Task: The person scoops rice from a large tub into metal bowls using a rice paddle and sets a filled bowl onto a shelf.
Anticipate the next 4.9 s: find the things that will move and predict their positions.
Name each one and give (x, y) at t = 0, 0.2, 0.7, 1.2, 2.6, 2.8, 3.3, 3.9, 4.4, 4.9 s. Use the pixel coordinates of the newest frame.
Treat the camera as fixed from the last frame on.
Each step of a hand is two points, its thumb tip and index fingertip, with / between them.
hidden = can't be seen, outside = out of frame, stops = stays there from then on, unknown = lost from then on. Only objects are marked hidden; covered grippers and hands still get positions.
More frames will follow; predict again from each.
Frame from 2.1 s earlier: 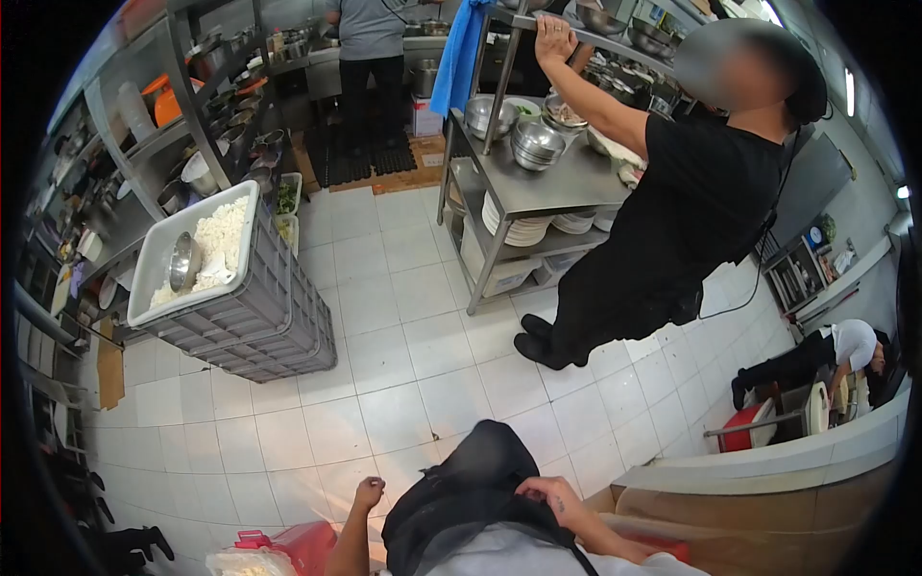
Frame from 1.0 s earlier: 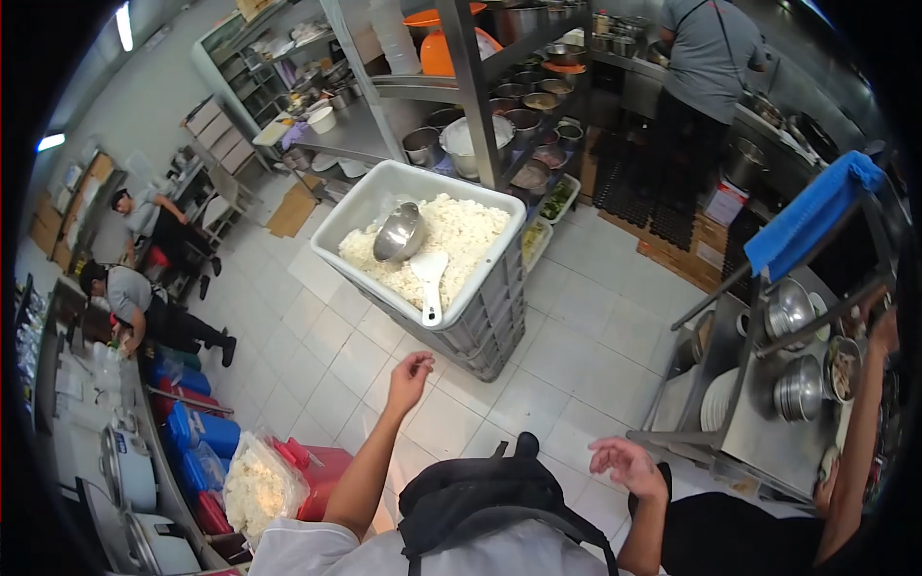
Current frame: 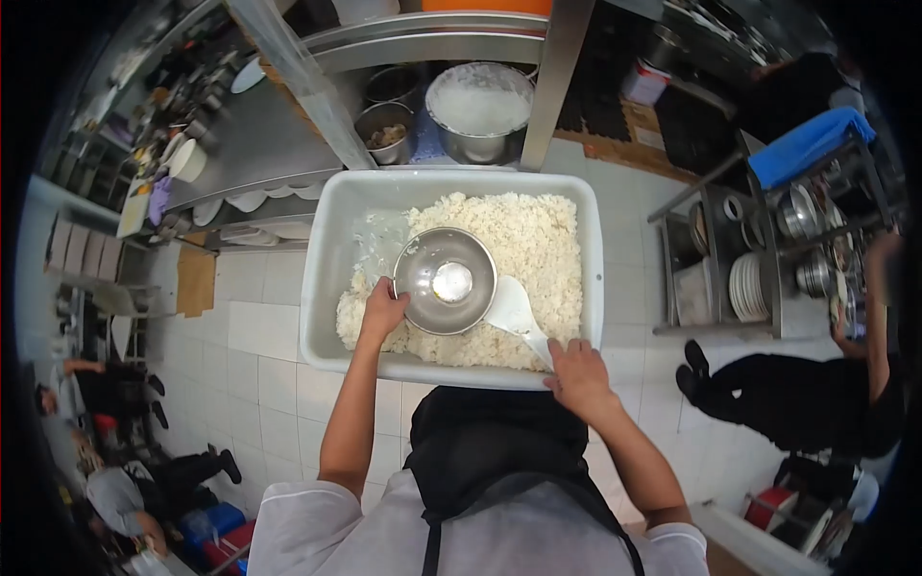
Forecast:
stainless steel bowl: (445, 281) (434, 278) (374, 250) (368, 251) (465, 271) (466, 264) (324, 297) (317, 288) (368, 273) (456, 272)
white plastic rice paddle: (520, 317) (516, 315) (542, 286) (584, 311) (539, 281) (531, 244) (534, 280) (473, 285) (524, 286) (543, 254)
left hand: (411, 291)/(402, 291) (396, 289)/(394, 284) (344, 278)/(344, 272) (337, 275)/(337, 272) (423, 273)/(427, 262) (424, 267)/(429, 258) (294, 321)/(295, 307) (288, 314)/(288, 302) (333, 293)/(334, 280) (412, 274)/(413, 268)
right hand: (553, 377)/(559, 345) (548, 376)/(554, 344) (585, 321)/(588, 309) (582, 355)/(593, 355) (544, 300)/(541, 302) (544, 293)/(551, 289) (537, 283)/(542, 299) (474, 273)/(474, 286) (529, 290)/(526, 302) (549, 296)/(559, 295)

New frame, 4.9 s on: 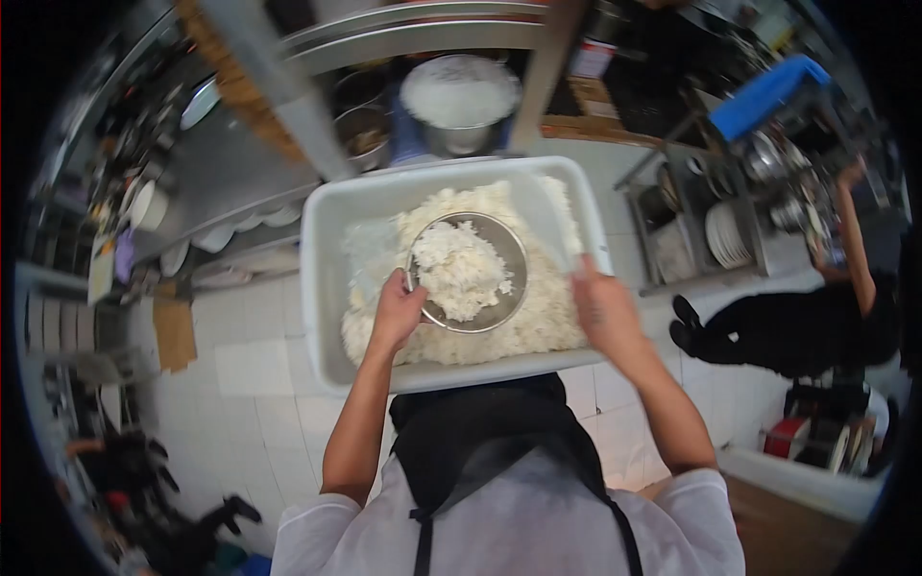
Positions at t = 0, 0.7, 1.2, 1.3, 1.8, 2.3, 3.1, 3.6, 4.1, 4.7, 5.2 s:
stainless steel bowl: (467, 272) (295, 352) (327, 351) (335, 348) (335, 356) (343, 326) (413, 266) (366, 285) (365, 275) (410, 256) (412, 256)
white plastic rice paddle: (559, 238) (489, 286) (494, 198) (472, 207) (460, 272) (465, 259) (553, 230) (523, 247) (504, 240) (530, 222) (565, 240)
left hand: (425, 282)/(423, 276) (269, 390)/(262, 374) (299, 387)/(294, 376) (306, 382)/(300, 371) (310, 391)/(305, 380) (320, 364)/(314, 355) (378, 290)/(375, 282) (337, 320)/(334, 309) (338, 306)/(334, 299) (380, 282)/(377, 271) (382, 283)/(378, 268)
right hand: (579, 276)/(585, 274) (498, 279)/(509, 291) (515, 205)/(524, 207) (493, 211)/(501, 212) (466, 270)/(489, 274) (483, 255)/(497, 269) (572, 240)/(576, 236) (523, 242)/(537, 254) (506, 249)/(519, 262) (539, 228)/(547, 247) (584, 246)/(591, 248)

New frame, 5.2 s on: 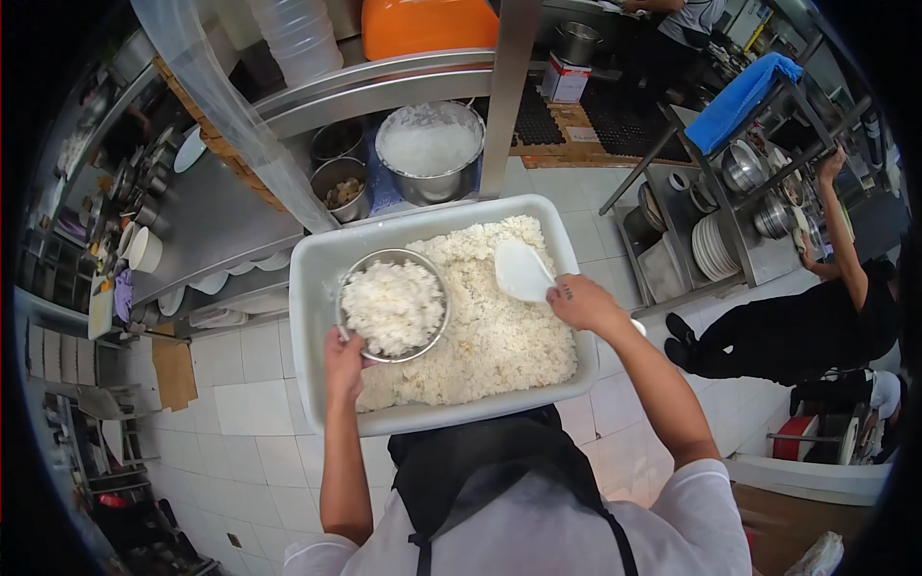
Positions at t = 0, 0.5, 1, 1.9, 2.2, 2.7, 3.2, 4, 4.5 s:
stainless steel bowl: (393, 305) (319, 362) (321, 334) (413, 288) (400, 294) (395, 305) (414, 306) (401, 296) (398, 297)
white plastic rice paddle: (537, 281) (476, 297) (446, 329) (449, 263) (417, 288) (434, 324) (447, 255) (457, 349) (472, 319)
left hand: (366, 332)/(362, 318) (304, 399)/(295, 385) (305, 371)/(298, 360) (382, 313)/(379, 306) (379, 326)/(373, 316) (373, 333)/(368, 327) (386, 336)/(379, 324) (377, 325)/(370, 308) (377, 326)/(369, 313)
right hand: (555, 286)/(563, 286) (484, 294)/(491, 303) (437, 316)/(444, 326) (486, 300)/(477, 279) (467, 318)/(461, 301) (480, 343)/(472, 325) (480, 267)/(469, 246) (497, 378)/(492, 358) (514, 365)/(508, 333)

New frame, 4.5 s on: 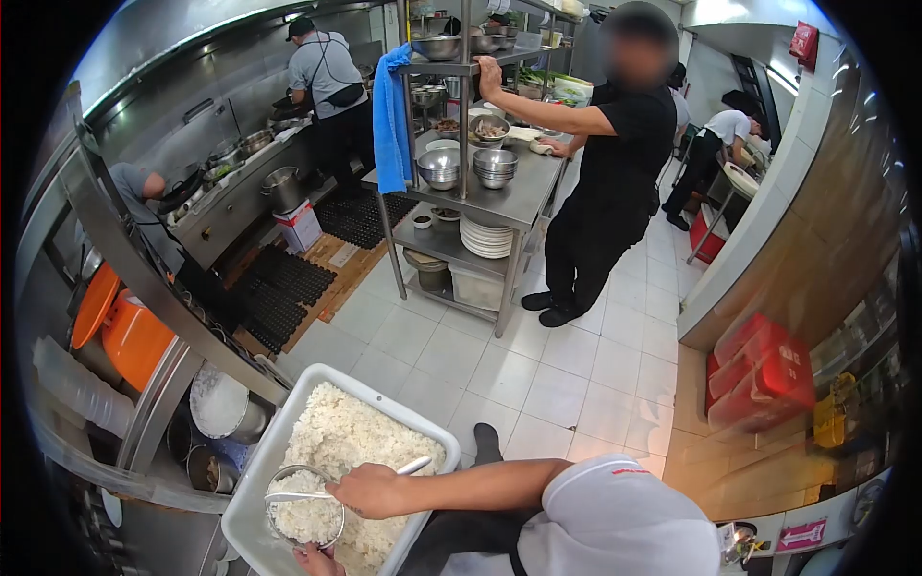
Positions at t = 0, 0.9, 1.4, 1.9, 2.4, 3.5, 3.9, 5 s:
stainless steel bowl: (304, 508) (307, 502) (304, 507) (308, 516) (315, 513) (312, 509) (302, 516) (71, 330)
white plastic rice paddle: (313, 495) (359, 478) (348, 439) (348, 455) (363, 481) (357, 427) (359, 412) (362, 451)
left hand: (311, 537)/(301, 533) (311, 531)/(302, 528) (303, 536)/(297, 534) (302, 542)/(297, 539) (308, 537)/(305, 536) (308, 535)/(303, 539) (301, 544)/(296, 542) (47, 373)/(56, 365)
right hand: (364, 498)/(343, 483) (359, 492)/(367, 486) (347, 472)/(359, 471) (350, 481)/(362, 478) (355, 499)/(359, 502) (354, 464)/(363, 463) (366, 440)/(373, 431) (374, 448)/(366, 441)

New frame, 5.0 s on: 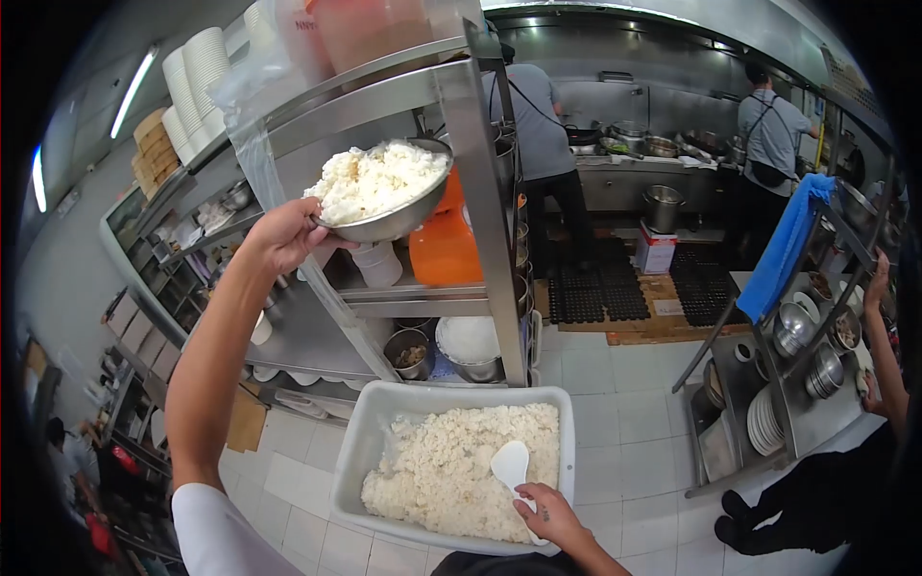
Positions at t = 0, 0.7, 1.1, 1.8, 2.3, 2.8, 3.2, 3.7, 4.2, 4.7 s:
stainless steel bowl: (383, 193) (387, 170) (404, 167) stops
left hand: (325, 204)/(343, 203) (361, 169)/(374, 172) (365, 179)/(378, 189) (364, 176)/(369, 183) (322, 175)/(328, 186) (340, 206)/(340, 202) (374, 273)/(366, 277) (350, 207)/(372, 201) (383, 170)/(397, 168) (389, 166)/(403, 169)
right hand: (520, 498)/(524, 487) (573, 479)/(570, 469) (575, 472)/(572, 461) (579, 470)/(570, 461) (585, 476)/(576, 464) (586, 513)/(584, 501) (484, 550)/(486, 539) (469, 575)/(470, 562) outside outside/(580, 575)

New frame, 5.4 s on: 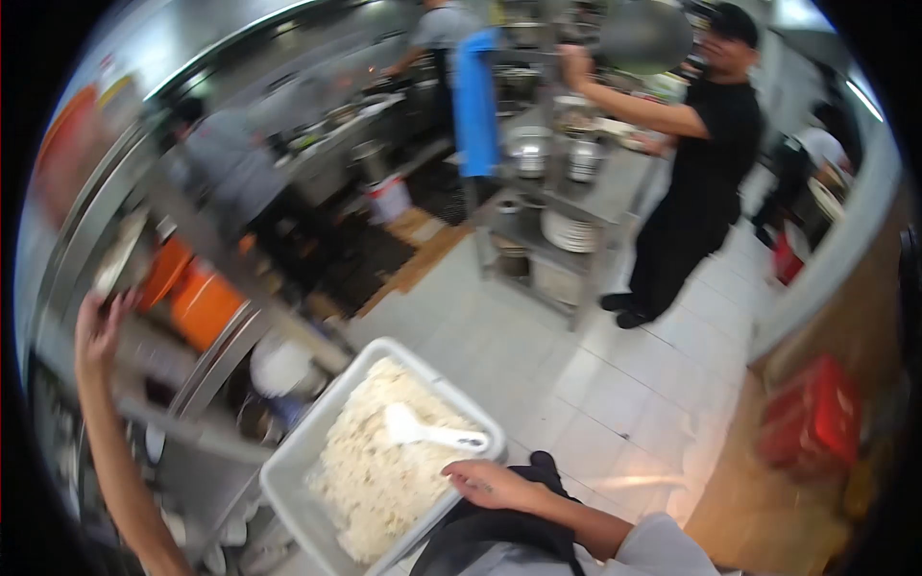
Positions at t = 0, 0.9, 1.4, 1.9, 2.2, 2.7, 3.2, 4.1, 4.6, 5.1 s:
stainless steel bowl: (125, 259) (172, 459) (305, 524) (362, 482) (366, 475) (359, 475) (334, 490) (299, 500) stops
white plastic rice paddle: (421, 431) (416, 432) (388, 416) (388, 455) (392, 471) (376, 467) (387, 399) (379, 474) (384, 455) (385, 438)
left hand: (109, 290)/(120, 275) (176, 495)/(180, 465) (313, 553)/(306, 541) (366, 508)/(350, 492) (367, 501)/(350, 484) (359, 498)/(348, 483) (339, 516)/(331, 504) (313, 522)/(317, 514) (343, 526)/(352, 529) (320, 521)/(320, 516)
right hand: (461, 480)/(450, 470) (436, 456)/(435, 437) (424, 435)/(419, 424) (412, 479)/(416, 472) (409, 488)/(412, 485) (387, 480)/(389, 484) (404, 423)/(388, 405) (390, 504)/(390, 491) (407, 488)/(401, 474) (404, 472)/(404, 467)

